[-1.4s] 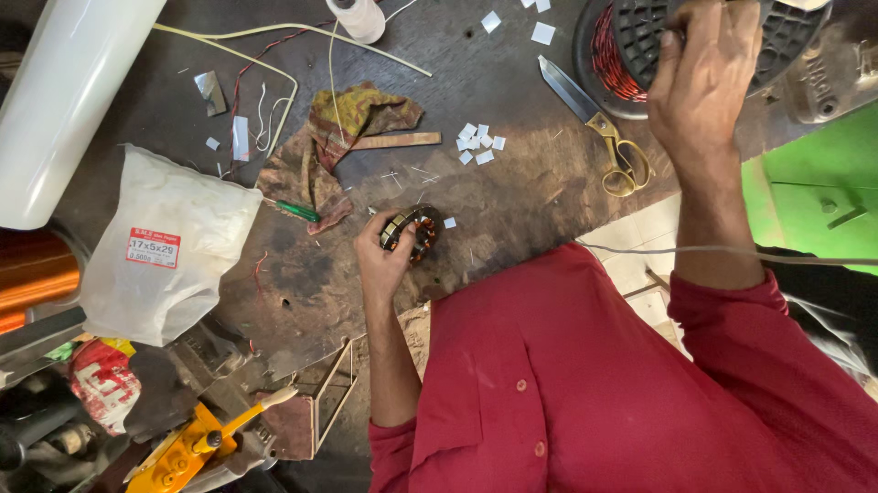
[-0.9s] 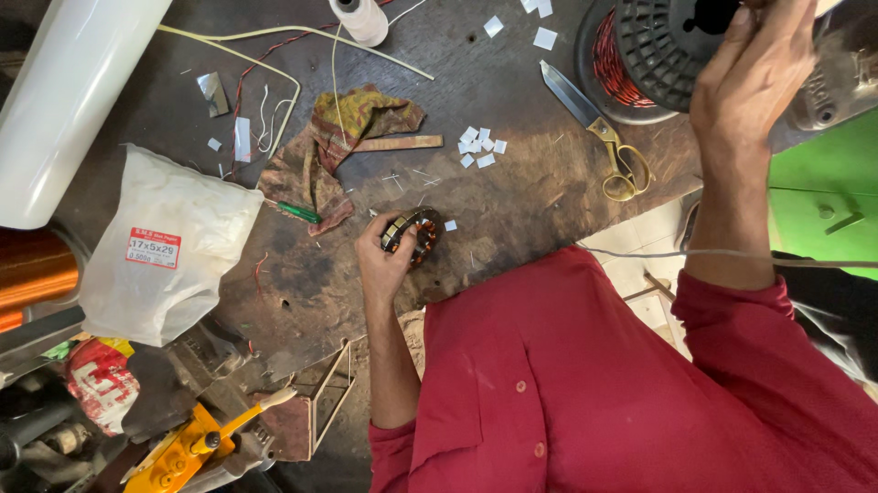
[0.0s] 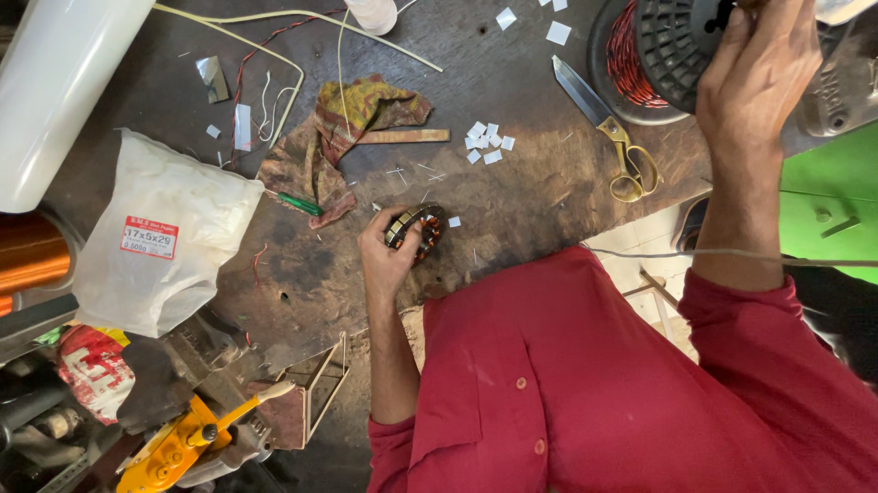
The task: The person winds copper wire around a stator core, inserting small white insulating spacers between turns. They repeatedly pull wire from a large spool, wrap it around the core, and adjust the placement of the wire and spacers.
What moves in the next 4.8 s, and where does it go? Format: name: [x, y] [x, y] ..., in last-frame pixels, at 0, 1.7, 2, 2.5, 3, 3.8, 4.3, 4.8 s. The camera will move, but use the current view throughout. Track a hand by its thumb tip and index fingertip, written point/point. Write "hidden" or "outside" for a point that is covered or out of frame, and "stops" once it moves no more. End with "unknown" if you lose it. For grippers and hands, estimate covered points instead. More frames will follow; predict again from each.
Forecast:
round stator core with copper windings and shaft: [416, 230] [401, 228] [399, 226] [400, 224] [403, 218] [413, 219] [399, 216] [396, 218]
small white insulating spacer: hidden hidden [428, 215] [420, 225] [421, 236] [438, 247] [414, 254] [403, 250]
left hand: [415, 226]/[408, 210] [401, 231]/[397, 217] [401, 231]/[393, 216] [404, 235]/[395, 219] [405, 229]/[388, 210] [404, 227]/[390, 212] [409, 227]/[393, 210] [413, 228]/[398, 212]
right hand: [749, 25]/[751, 4] [564, 104]/[563, 99] [440, 213]/[435, 212] [429, 219]/[424, 221] [423, 230]/[426, 232] [438, 239]/[439, 241] [415, 251]/[418, 249] [401, 247]/[405, 243]

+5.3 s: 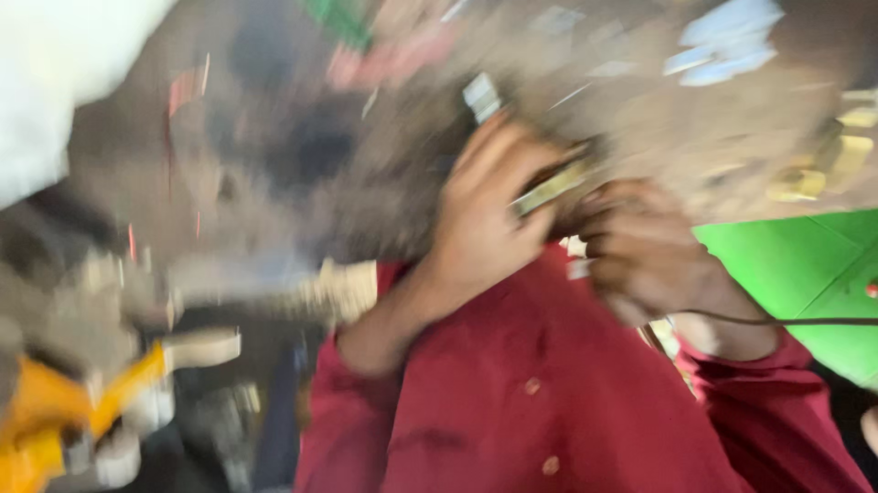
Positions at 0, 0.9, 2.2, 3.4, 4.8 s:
round stator core with copper windings and shaft: [560, 178] [583, 204] [572, 200] [555, 181] [605, 197]
small white insulating spacer: [579, 268] outside [686, 246] [572, 183] hidden
left hand: [544, 193]/[550, 159] [566, 206]/[579, 206] [547, 204]/[583, 194] [559, 205]/[557, 205] [589, 199]/[592, 159]
right hand: [582, 288]/[583, 275] outside [699, 244]/[717, 245] [577, 187]/[586, 195] [633, 212]/[660, 140]

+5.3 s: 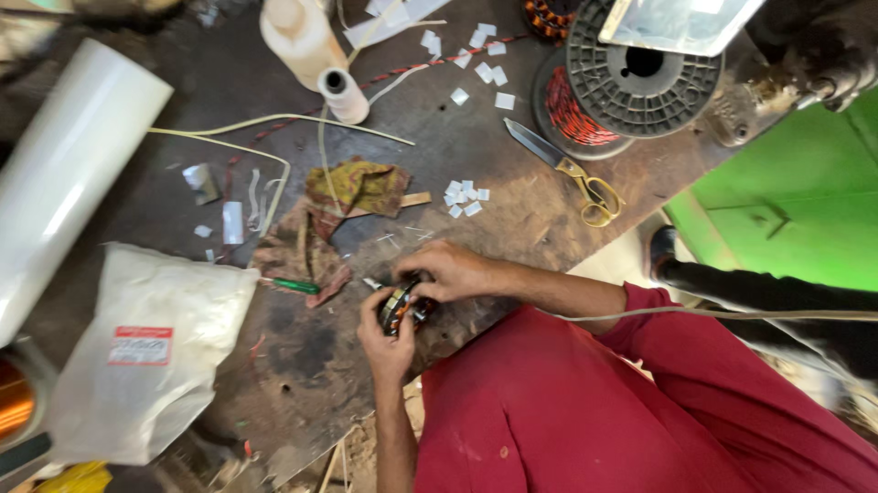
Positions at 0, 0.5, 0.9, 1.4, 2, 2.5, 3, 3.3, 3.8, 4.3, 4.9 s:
round stator core with copper windings and shaft: [405, 304] [420, 308] [421, 307] [420, 309] [420, 309] [422, 310] [418, 312] [417, 310] [419, 309] [419, 311] [415, 315]
left hand: [404, 311]/[388, 290] [420, 307]/[399, 289] [415, 298]/[404, 294] [415, 300]/[406, 297] [417, 301]/[406, 296] [418, 301]/[409, 296] [417, 304]/[408, 298] [415, 304]/[406, 300] [417, 305]/[408, 302] [418, 306]/[408, 299] [415, 310]/[404, 308]
right hand: [417, 298]/[400, 279] [473, 244]/[470, 218] [632, 126]/[662, 91] [640, 133]/[664, 96] [638, 134]/[660, 94] [636, 131]/[659, 95] [482, 241]/[476, 228] [580, 158]/[587, 125] [600, 140]/[648, 77] [547, 189]/[553, 170] [529, 209]/[525, 206]

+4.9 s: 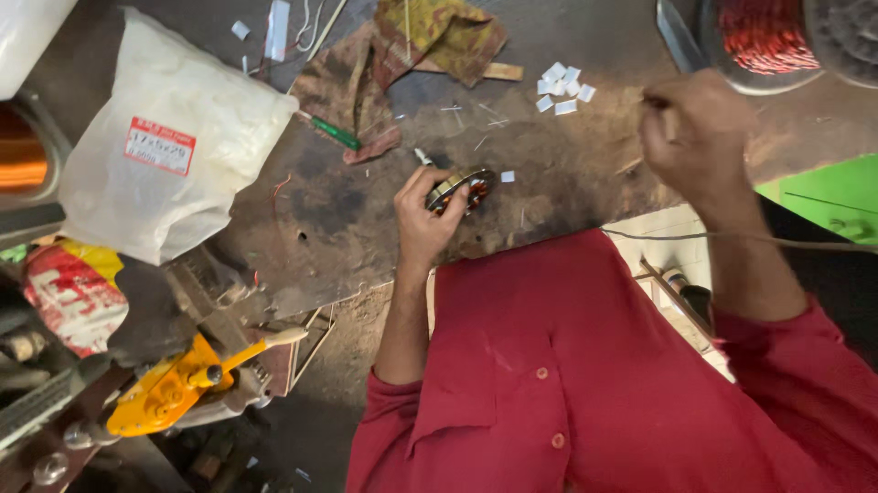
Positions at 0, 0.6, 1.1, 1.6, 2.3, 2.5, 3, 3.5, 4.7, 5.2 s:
round stator core with copper windings and shaft: [460, 192] [447, 189] [449, 190] [445, 192] stops
small white insulating spacer: [586, 93] [578, 94] [486, 180] [474, 186] [476, 189] [478, 189] [471, 189] [462, 190] hidden hidden
left hand: [462, 186]/[450, 178] [460, 191]/[435, 171] [465, 203]/[437, 172] [451, 203]/[439, 178] [449, 203]/[434, 186] [453, 202]/[437, 185] [450, 202]/[434, 186] [446, 203]/[429, 187] [448, 204]/[436, 179] [448, 205]/[438, 180]
right hand: [654, 108]/[652, 103] [588, 98]/[590, 93] [489, 179]/[491, 175] [487, 182]/[480, 183] [487, 184]/[483, 187] [489, 185]/[487, 187] [477, 189]/[479, 188] [468, 198]/[470, 194] [472, 187]/[461, 189] [464, 189]/[457, 194]

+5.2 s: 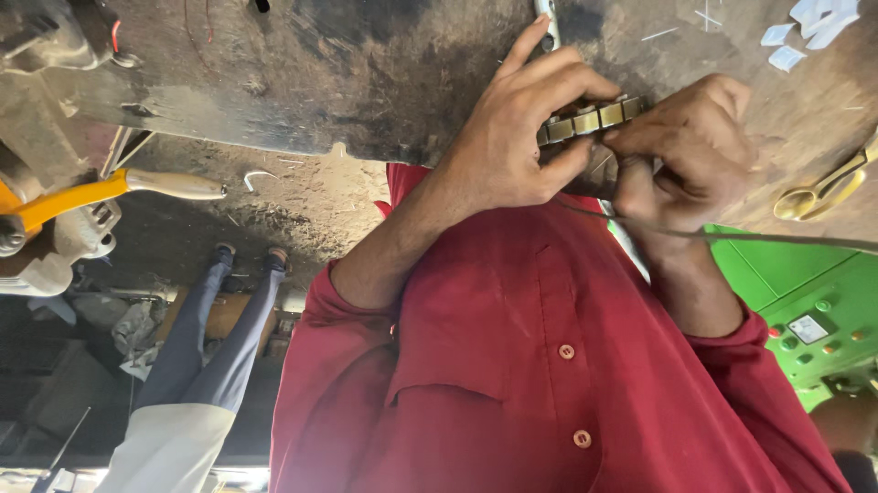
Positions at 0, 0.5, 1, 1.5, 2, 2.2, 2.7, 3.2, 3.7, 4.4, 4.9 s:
round stator core with copper windings and shaft: [590, 119] [599, 123] [604, 115] [614, 116] [615, 116] [616, 116] [617, 115] [623, 118] [617, 120] [647, 177] [670, 195]
left hand: [585, 142]/[609, 95] [591, 142]/[616, 104] [599, 138]/[631, 85] [612, 137]/[634, 89] [611, 140]/[633, 92] [612, 143]/[632, 92] [613, 139]/[639, 85] [608, 146]/[634, 92] [593, 144]/[630, 95] [670, 213]/[681, 142] [688, 189]/[685, 164]
right hand: [633, 138]/[625, 143] [660, 147]/[702, 121] [628, 145]/[637, 123] [629, 143]/[639, 130] [676, 139]/[680, 141] [659, 137]/[663, 144] [653, 138]/[669, 137] [628, 144]/[650, 141] [650, 135]/[648, 140] [796, 161]/[830, 151] outside

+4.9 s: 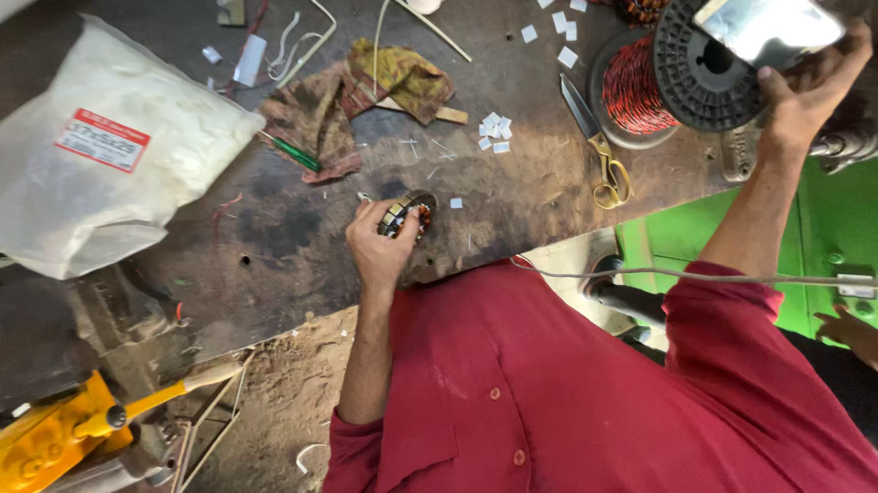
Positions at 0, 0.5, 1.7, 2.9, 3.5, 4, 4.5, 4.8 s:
smartphone with pale frame: [768, 27] [756, 34] [752, 42] [742, 39] [737, 41] [732, 42] hidden hidden
right hand: [762, 89]/[856, 30] [757, 74]/[800, 35] [758, 96]/[814, 33] [751, 44]/[835, 0] unknown

